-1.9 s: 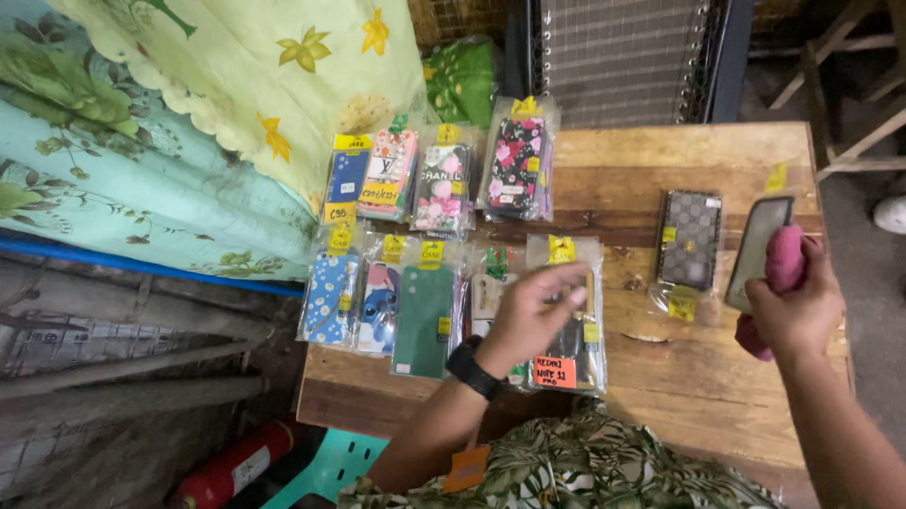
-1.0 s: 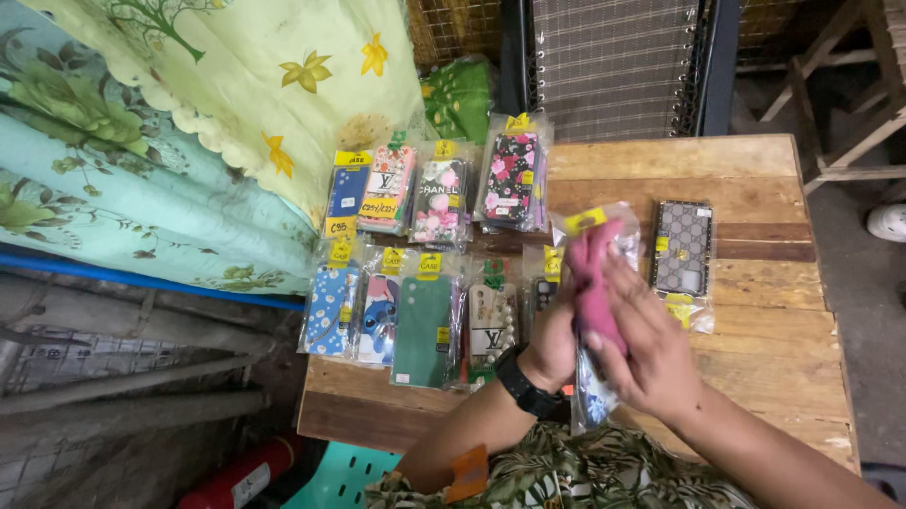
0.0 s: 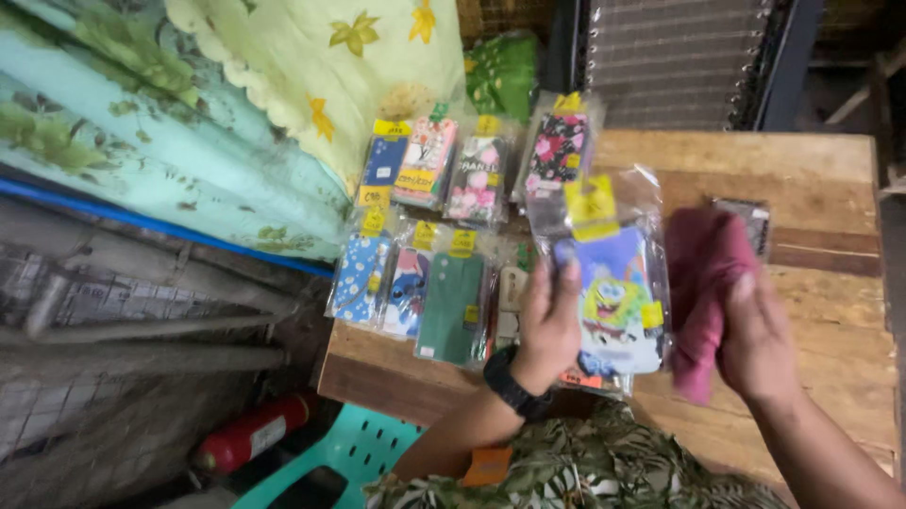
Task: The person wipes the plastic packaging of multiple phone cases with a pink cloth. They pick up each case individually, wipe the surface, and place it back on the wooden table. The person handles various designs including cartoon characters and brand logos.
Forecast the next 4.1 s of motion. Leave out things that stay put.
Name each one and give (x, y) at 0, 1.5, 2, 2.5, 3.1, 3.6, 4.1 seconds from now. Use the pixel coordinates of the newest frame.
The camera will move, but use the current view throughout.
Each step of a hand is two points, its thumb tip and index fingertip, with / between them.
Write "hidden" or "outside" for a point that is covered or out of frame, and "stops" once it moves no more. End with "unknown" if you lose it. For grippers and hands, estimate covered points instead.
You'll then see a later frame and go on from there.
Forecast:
pink cloth: (705, 290) (830, 319) (710, 252) (801, 293) (738, 327) (710, 264) (687, 282)
packaged SpongeBob phone case: (609, 290) (534, 312) (540, 311) (532, 307) stops
packaged grey monogram phone case: (747, 226) (747, 226) (774, 226) (889, 213) (628, 349) (759, 413) (721, 392)
left hand: (582, 266)/(593, 271) (528, 308)/(500, 264) (545, 312)/(537, 274) (575, 288)/(589, 268) (587, 311)/(629, 308) (679, 375)/(707, 326) (671, 324)/(683, 245)
right hand: (710, 287)/(695, 259) (812, 293)/(851, 303) (670, 273)/(713, 234) (768, 341)/(842, 266) (747, 354)/(749, 303) (688, 290)/(759, 207) (684, 309)/(690, 235)

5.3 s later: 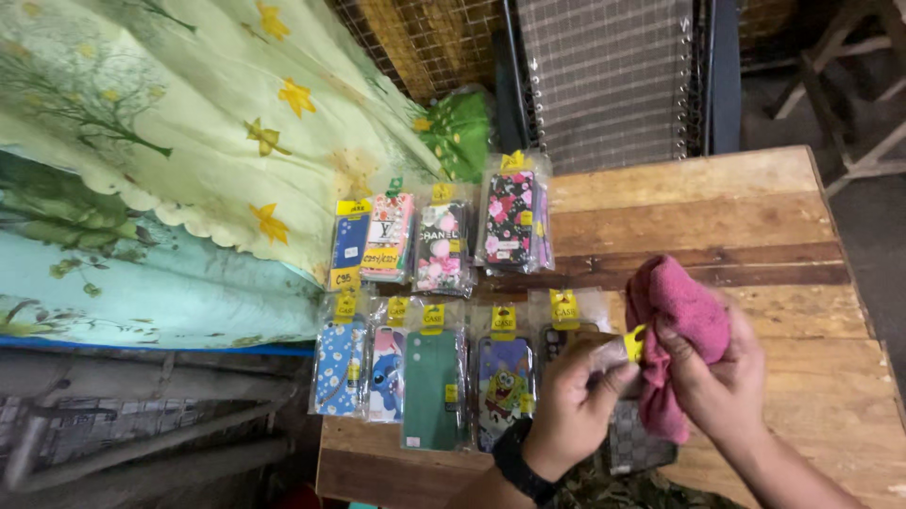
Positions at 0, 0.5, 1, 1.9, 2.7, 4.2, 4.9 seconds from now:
pink cloth: (675, 328) (647, 371) (684, 348) (771, 345) (722, 358) (722, 359) (722, 366)
packaged grey monogram phone case: (630, 403) (581, 349) (627, 311) (634, 369) (449, 357) (438, 225) (436, 233)
packaged blue daisy phone case: (340, 363) (340, 363) (340, 363) (340, 363) (340, 363) (340, 363) (340, 341)
left hand: (631, 370)/(624, 351) (540, 315)/(541, 295) (594, 365)/(588, 354) (609, 395)/(576, 339) (442, 377)/(414, 358) (432, 249)/(431, 228) (352, 346)/(312, 324)
right hand: (666, 332)/(684, 295) (630, 411)/(643, 366) (644, 352)/(642, 358) (739, 338)/(743, 322) (664, 388)/(696, 336) (663, 388)/(695, 335) (668, 393)/(700, 341)

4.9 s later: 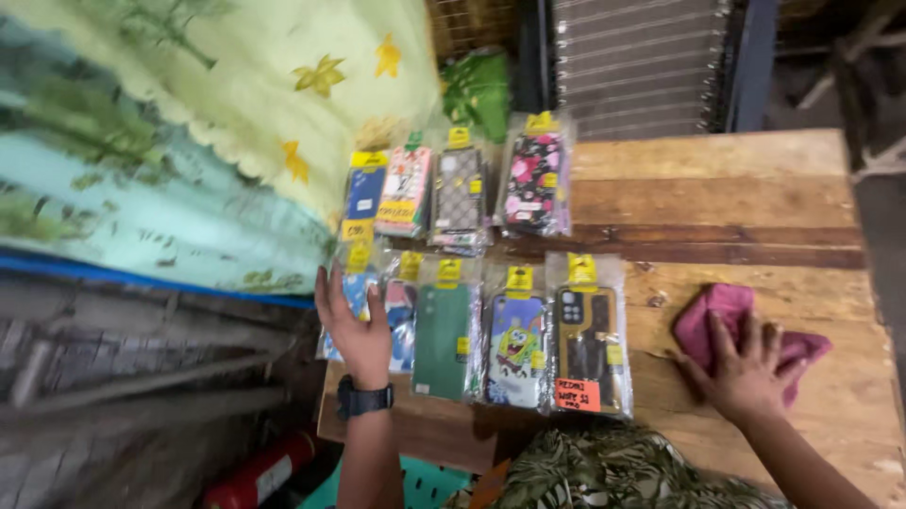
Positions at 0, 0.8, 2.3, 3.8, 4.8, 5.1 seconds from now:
pink cloth: (736, 335) (788, 295) (737, 327) (570, 309) (710, 259) (665, 325)
packaged blue daisy phone case: (354, 290) (347, 303) (350, 309) stops
left hand: (372, 289)/(334, 265) (351, 339)/(318, 316) (436, 337)/(409, 308) (577, 392)/(529, 320) (592, 402)/(567, 327) (614, 404)/(570, 320)
right hand: (679, 358)/(716, 310) (755, 335)/(778, 325) (711, 338)/(729, 312) (556, 361)/(552, 313) (712, 238)/(698, 235) (656, 336)/(656, 306)

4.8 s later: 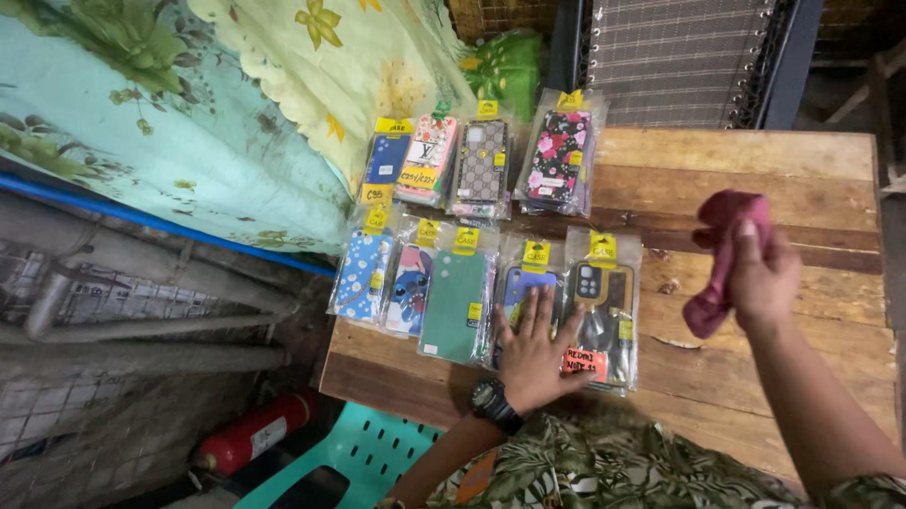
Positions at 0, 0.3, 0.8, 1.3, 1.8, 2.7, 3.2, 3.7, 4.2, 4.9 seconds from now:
pink cloth: (726, 254) (677, 315) (668, 308) (583, 306) (464, 285) (724, 321) stops
case stack with black floral top: (559, 156) (559, 156) (559, 156) (559, 156) (559, 156) (564, 140) (571, 147) (587, 149) (627, 161) (614, 135)
left hand: (597, 378)/(582, 302) (619, 382)/(584, 296) (619, 378)/(582, 294) (526, 323)/(455, 265) (538, 353)/(460, 304) (540, 154)/(513, 147) (573, 142)/(554, 174) (585, 133)/(583, 149) (613, 210)/(611, 157) (574, 135)/(534, 110)
right hand: (738, 227)/(722, 224) (671, 316)/(675, 288) (665, 347)/(666, 312) (591, 358)/(574, 313) (486, 315)/(460, 291) (685, 241)/(718, 206) (580, 145)/(584, 164) (591, 161)/(584, 171) (639, 188)/(638, 142) (610, 171)/(600, 176)

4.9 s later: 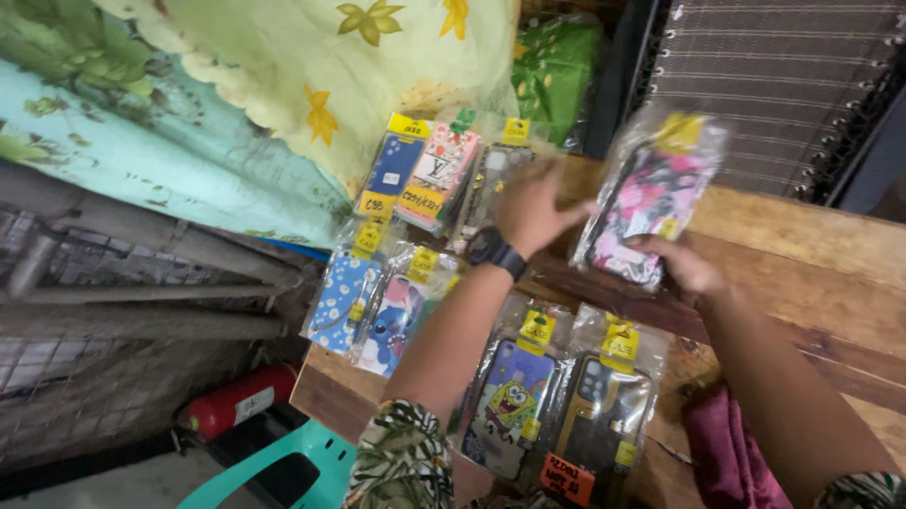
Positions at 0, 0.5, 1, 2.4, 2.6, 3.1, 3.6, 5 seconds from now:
case stack with black floral top: (648, 205) (560, 206) (545, 210) (534, 220) stops
case stack with brown and gold top: (600, 421) (600, 421) (600, 421) (599, 431) (592, 433) (674, 387) (625, 244) (602, 241)
left hand: (594, 210)/(555, 167) (462, 184)/(422, 163) (453, 191)/(413, 172) (553, 495)/(549, 436) (538, 477)/(541, 429) (517, 460)/(528, 414) (526, 461)/(534, 414) (466, 418)/(459, 375)
right hand: (635, 247)/(624, 246) (547, 231)/(543, 225) (535, 236)/(544, 222) (600, 455)/(602, 437) (585, 458)/(582, 430) (686, 432)/(666, 413) (624, 258)/(617, 247) (522, 426)/(540, 395)

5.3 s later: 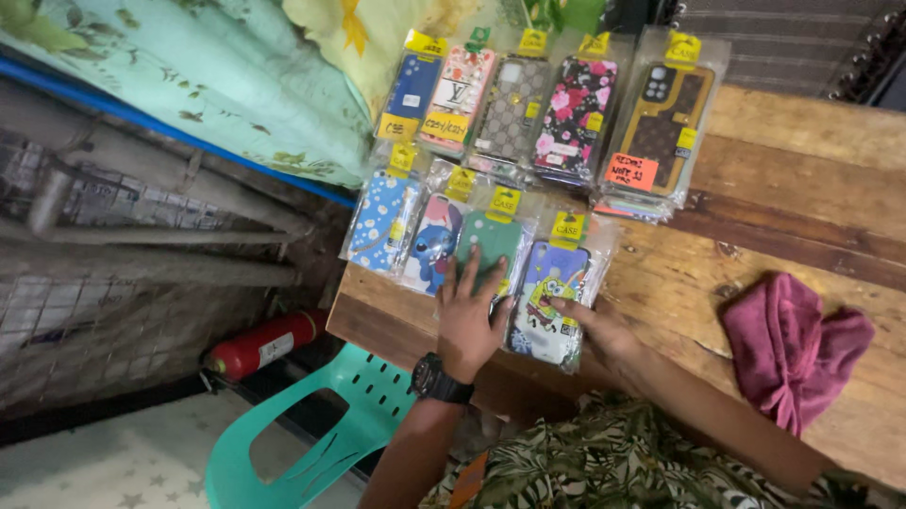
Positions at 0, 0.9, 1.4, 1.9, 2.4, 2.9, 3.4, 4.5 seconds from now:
packaged SpongeBob phone case: (553, 294) (786, 325) (777, 152) (752, 146) (761, 141) stops
case stack with green top: (483, 262) (483, 262) (483, 262) (483, 262) (496, 269) (489, 277) (506, 273) (710, 368)
left hand: (511, 301)/(505, 261) (515, 302)/(509, 262) (520, 301)/(515, 260) (520, 295)/(516, 255) (483, 270)/(469, 237) (475, 276)/(477, 276) (505, 276)/(506, 257) (703, 412)/(719, 322)
right hand: (559, 305)/(557, 290) (803, 347)/(771, 329) (789, 157)/(763, 157) (781, 121)/(778, 125) (610, 276)/(608, 259) (516, 280)/(518, 263) (539, 275)/(525, 268) (707, 402)/(718, 362)

